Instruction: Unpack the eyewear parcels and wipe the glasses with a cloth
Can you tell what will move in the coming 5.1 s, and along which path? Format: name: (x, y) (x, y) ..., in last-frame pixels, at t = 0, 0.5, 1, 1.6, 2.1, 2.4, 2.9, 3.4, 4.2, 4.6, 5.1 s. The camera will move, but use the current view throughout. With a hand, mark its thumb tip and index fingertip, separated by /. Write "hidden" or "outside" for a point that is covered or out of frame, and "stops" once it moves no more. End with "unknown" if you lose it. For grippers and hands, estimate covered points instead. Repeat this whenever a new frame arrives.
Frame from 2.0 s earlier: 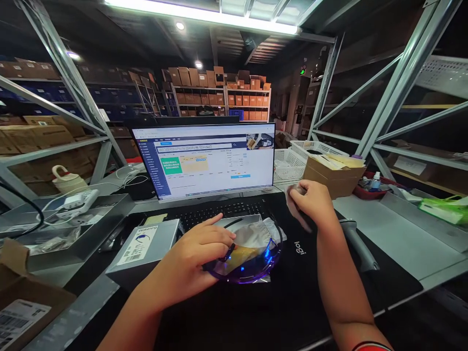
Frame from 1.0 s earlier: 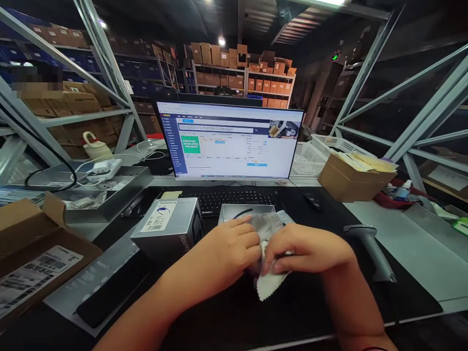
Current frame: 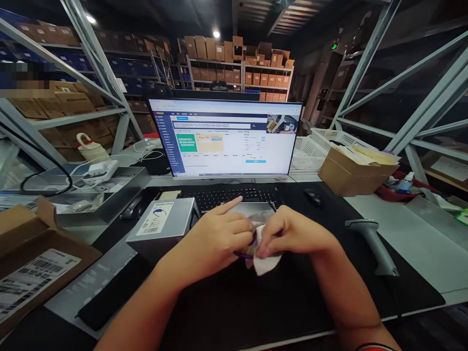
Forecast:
purple-framed mirrored sunglasses: (250, 249) (253, 250) (240, 217) (256, 200) (267, 216) (256, 202) (267, 215) (258, 200) (259, 200) (264, 202) (251, 199)
white cleaning cloth: (265, 253) (288, 226) (315, 178) (254, 221) (278, 217) (253, 218) (277, 212) (258, 216) (254, 215) (269, 214) (251, 214)
left hand: (245, 240)/(246, 247) (235, 240)/(241, 245) (222, 218)/(225, 217) (251, 223)/(248, 213) (264, 233)/(262, 222) (239, 222)/(244, 218) (263, 234)/(260, 223) (252, 223)/(250, 217) (239, 220)/(246, 220) (258, 228)/(253, 219) (242, 216)/(241, 215)
right hand: (259, 258)/(254, 258) (294, 223)/(290, 216) (342, 163)/(341, 166) (247, 220)/(263, 229) (276, 194)/(295, 205) (244, 219)/(268, 238) (283, 193)/(296, 206) (253, 210)/(280, 224) (247, 213)/(270, 228) (265, 205)/(288, 214) (247, 215)/(269, 225)

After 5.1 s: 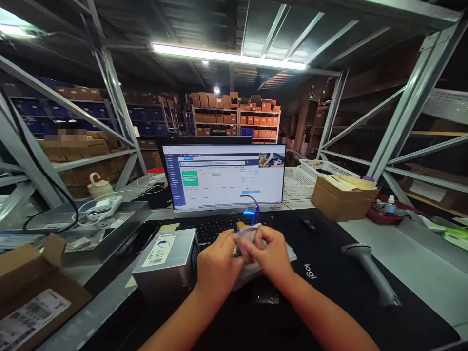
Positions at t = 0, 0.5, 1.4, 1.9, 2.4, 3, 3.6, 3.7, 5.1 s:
purple-framed mirrored sunglasses: (246, 226) (263, 225) (226, 268) (237, 258) (240, 261) (235, 239) (235, 236) (238, 231) (251, 239)
white cleaning cloth: (247, 240) (282, 236) (237, 293) (250, 282) (270, 287) (282, 224) (282, 251) (264, 253) (272, 242)
left hand: (239, 242)/(239, 241) (237, 247)/(242, 234) (217, 260)/(225, 245) (228, 254)/(235, 241) (228, 257)/(235, 242) (208, 237)/(216, 223) (207, 235)/(209, 223) (215, 237)/(216, 225) (239, 246)/(244, 234)
right hand: (243, 241)/(263, 249) (277, 220)/(292, 225) (236, 299)/(271, 285) (246, 281)/(277, 269) (268, 290)/(295, 265) (283, 216)/(282, 198) (279, 225)/(290, 230) (270, 224)/(281, 228) (266, 237)/(287, 233)

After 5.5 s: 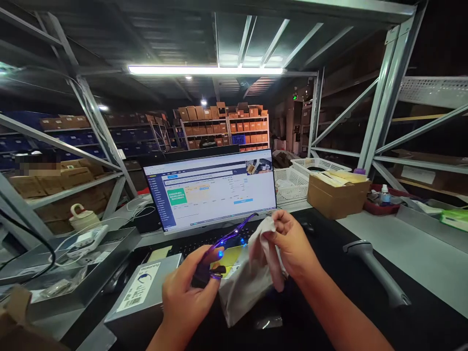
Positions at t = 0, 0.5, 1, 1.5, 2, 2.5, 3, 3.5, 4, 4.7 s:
purple-framed mirrored sunglasses: (228, 253) (224, 259) (223, 260) (232, 251) (244, 260) (242, 248) (232, 255) (232, 254) (242, 240) (247, 244)
white cleaning cloth: (266, 252) (253, 266) (251, 273) (237, 275) (251, 287) (243, 289) (296, 222) hidden hidden hidden
left hand: (210, 265)/(214, 249) (210, 269)/(212, 253) (211, 269)/(213, 252) (228, 267)/(221, 248) (243, 278)/(236, 261) (235, 269)/(232, 245) (221, 262)/(224, 236) (217, 262)/(227, 239) (226, 270)/(213, 230) (206, 265)/(214, 264)
right hand: (260, 234)/(272, 223) (265, 234)/(266, 232) (260, 250)/(261, 250) (227, 274)/(229, 280) (254, 251)/(271, 250) (237, 258)/(252, 256) (291, 205)/(295, 203) (261, 239)/(250, 225) (273, 224)/(268, 223) (265, 225)/(264, 225)

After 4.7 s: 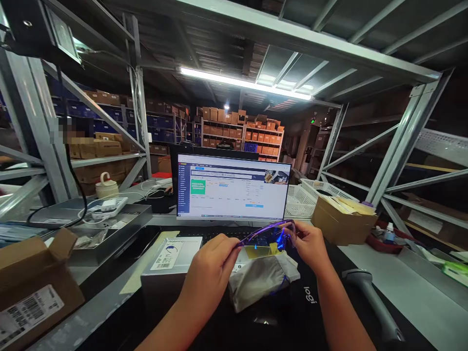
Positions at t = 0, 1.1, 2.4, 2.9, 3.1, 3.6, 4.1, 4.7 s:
purple-framed mirrored sunglasses: (268, 240) (257, 232) (320, 306) (320, 309) (308, 307) (287, 314) (258, 318) hidden
gray drawstring pouch: (261, 278) (261, 278) (261, 281) (254, 274) (250, 271) (248, 280) (239, 290) (234, 289)
left hand: (238, 246)/(242, 248) (242, 232)/(240, 233) (243, 281)/(250, 283) (274, 291)/(273, 297) (270, 285)/(266, 302) (266, 326)/(269, 339) (256, 346)/(261, 350) (233, 314)/(237, 312)
right hand: (283, 228)/(281, 229) (277, 234)/(273, 232) (358, 326)/(352, 323) (358, 338)/(352, 331) (342, 336)/(335, 327) (306, 343)/(300, 333) (272, 318)/(262, 329) (251, 311)/(245, 311)

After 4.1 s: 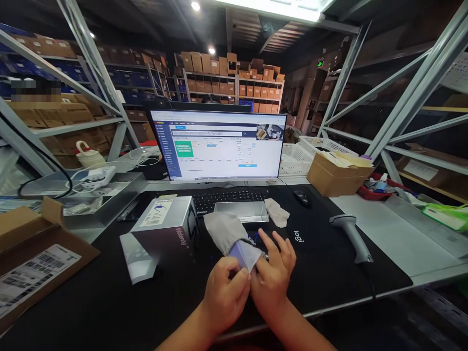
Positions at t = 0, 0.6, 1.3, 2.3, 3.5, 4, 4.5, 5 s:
gray drawstring pouch: (230, 237) (219, 238) (232, 243) (241, 246) (265, 260) (234, 260) (231, 266) (231, 273)
black glasses case: hidden hidden hidden hidden (236, 268) (234, 282) (229, 278) (242, 283)
left hand: (242, 275)/(247, 278) (223, 255)/(226, 253) (236, 285)/(230, 298) (216, 261)/(220, 229) (236, 297)/(249, 292) (237, 300)/(238, 289) (229, 303)/(235, 288) (229, 298)/(224, 282)
right hand: (258, 255)/(249, 263) (238, 252)/(234, 253) (259, 251)/(256, 253) (321, 232)/(320, 226) (255, 263)/(261, 247) (253, 269)/(243, 251) (234, 284)/(238, 265) (253, 279)/(244, 255)

